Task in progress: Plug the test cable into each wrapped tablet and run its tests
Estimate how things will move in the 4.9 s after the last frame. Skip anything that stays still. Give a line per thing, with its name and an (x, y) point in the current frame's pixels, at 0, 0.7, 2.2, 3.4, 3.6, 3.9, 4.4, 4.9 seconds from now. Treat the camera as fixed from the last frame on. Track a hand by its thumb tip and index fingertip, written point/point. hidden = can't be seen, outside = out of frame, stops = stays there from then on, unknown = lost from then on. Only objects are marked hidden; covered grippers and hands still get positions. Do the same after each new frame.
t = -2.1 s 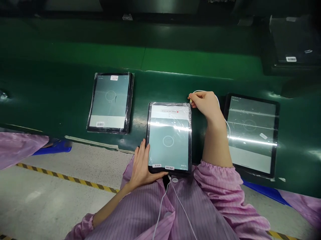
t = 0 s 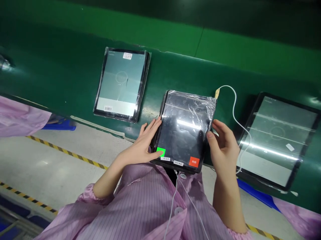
film-wrapped tablet with two white labels side by side: (185, 131) (179, 135) (177, 135) (278, 41) (282, 16) outside stops
film-wrapped tablet with a small slanted sticker: (277, 141) (277, 141) (277, 141) (277, 141) (277, 141) (263, 138) (185, 124) (182, 124)
white test cable with yellowish plug: (235, 103) hidden (218, 90) outside outside outside (303, 144) (247, 68)
left hand: (164, 151)/(162, 120) (164, 158)/(162, 120) (172, 171)/(157, 134) (216, 85)/(208, 46) (232, 62)/(219, 22) (228, 93)/(219, 68) (173, 155)/(158, 117) (173, 160)/(157, 120)

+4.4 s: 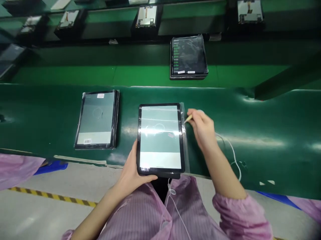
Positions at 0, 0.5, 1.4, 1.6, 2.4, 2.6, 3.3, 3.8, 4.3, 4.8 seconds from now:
film-wrapped tablet with a small slanted sticker: (160, 139) (159, 140) (166, 140) (168, 140) (167, 140) (167, 139) (165, 138) (162, 133) stops
white test cable with yellowish plug: (227, 139) (185, 91) (192, 100) (194, 105) (208, 99) (207, 103) (167, 115) stops
left hand: (154, 172)/(133, 139) (156, 177)/(132, 142) (162, 177)/(136, 150) (163, 178)/(137, 149) (162, 177)/(137, 147) (162, 176)/(137, 147) (142, 143)/(140, 127) (142, 143)/(142, 128) (155, 153)/(142, 129) (145, 147)/(142, 130)
right hand: (191, 110)/(186, 116) (176, 88)/(177, 97) (182, 98)/(183, 105) (188, 96)/(183, 105) (185, 105)/(189, 107) (187, 105)/(190, 108) (187, 126)/(189, 130) unknown

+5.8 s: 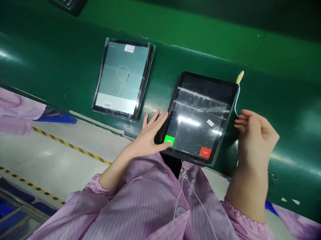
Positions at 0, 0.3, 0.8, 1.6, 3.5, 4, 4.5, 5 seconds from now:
film-wrapped tablet with a small slanted sticker: (199, 117) (198, 121) (200, 120) (204, 117) (296, 21) hidden hidden hidden
film-wrapped tablet with red-printed label and barcode: (123, 79) (123, 79) (123, 79) (123, 79) (123, 79) (123, 79) (135, 95) (164, 126)
white test cable with yellowish plug: (237, 100) (241, 120) (245, 122) (237, 131) hidden hidden outside (274, 79)
left hand: (171, 143)/(170, 110) (174, 149)/(170, 109) (182, 159)/(170, 108) (181, 160)/(169, 112) (229, 87)/(229, 40) (193, 71)/(188, 60) (117, 70)/(122, 74) (147, 113)/(148, 105)
right hand: (250, 113)/(242, 111) (238, 78)/(231, 90) (224, 76)/(230, 82) (226, 74)/(230, 77) unknown

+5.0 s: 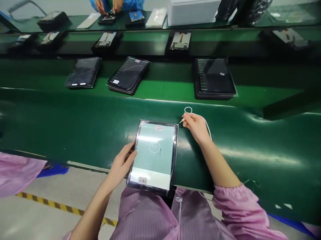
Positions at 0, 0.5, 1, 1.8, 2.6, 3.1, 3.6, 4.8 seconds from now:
film-wrapped tablet with red-printed label and barcode: (153, 157) (154, 156) (153, 157) (160, 152) (161, 152) (161, 149) stops
white test cable with yellowish plug: (202, 117) (197, 115) (195, 116) (189, 117) (187, 133) (187, 133) (187, 133) (175, 111)
left hand: (136, 149)/(137, 141) (143, 189)/(128, 160) (144, 190)/(124, 165) (150, 194)/(130, 160) (136, 163)/(136, 158) (142, 168)/(136, 157) (135, 170)/(136, 157) (138, 171)/(136, 157)
right hand: (182, 113)/(182, 117) (178, 112)/(178, 121) (173, 111)/(177, 122) (177, 116)/(175, 121) (176, 139)/(177, 131) (176, 139)/(177, 131) (175, 138)/(178, 131) (177, 126)/(177, 124)

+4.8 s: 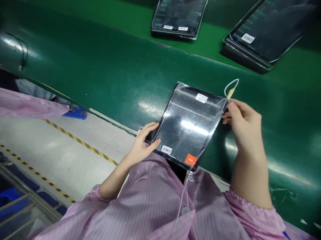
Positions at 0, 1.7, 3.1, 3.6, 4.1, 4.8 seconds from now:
film-wrapped tablet with red-printed label and barcode: (189, 125) (179, 134) (136, 75) stops
film-wrapped tablet with white label and barcode: (269, 30) (269, 30) outside (274, 144) (210, 131) (205, 130)
white test cable with yellowish plug: (235, 81) hidden (272, 138) (261, 192) (284, 228) outside
left hand: (160, 140)/(159, 125) (144, 140)/(142, 139) (103, 89)/(110, 88) (219, 128)/(213, 128) (183, 132)/(179, 122) (183, 156)/(177, 126)

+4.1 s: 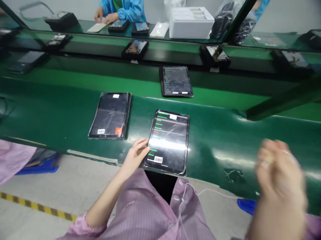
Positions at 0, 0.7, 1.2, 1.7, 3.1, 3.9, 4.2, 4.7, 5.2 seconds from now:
film-wrapped tablet with white label and barcode: (168, 141) (170, 140) (169, 140) (171, 140) (166, 135) stops
white test cable with yellowish plug: (226, 195) (219, 129) (206, 107) (214, 130) (191, 121) (191, 121) (191, 121) (191, 121) (196, 109)
left hand: (150, 147)/(148, 141) (161, 172)/(145, 144) (162, 171)/(145, 144) (164, 174)/(146, 145) (153, 144)/(154, 133) unknown
right hand: (247, 137)/(248, 135) (189, 104)/(188, 105) (185, 107)/(184, 109) (187, 109)/(186, 111) (192, 138)/(194, 133) (182, 133)/(182, 128) (186, 134)/(184, 128) (195, 138)/(191, 133) (193, 113)/(190, 114)

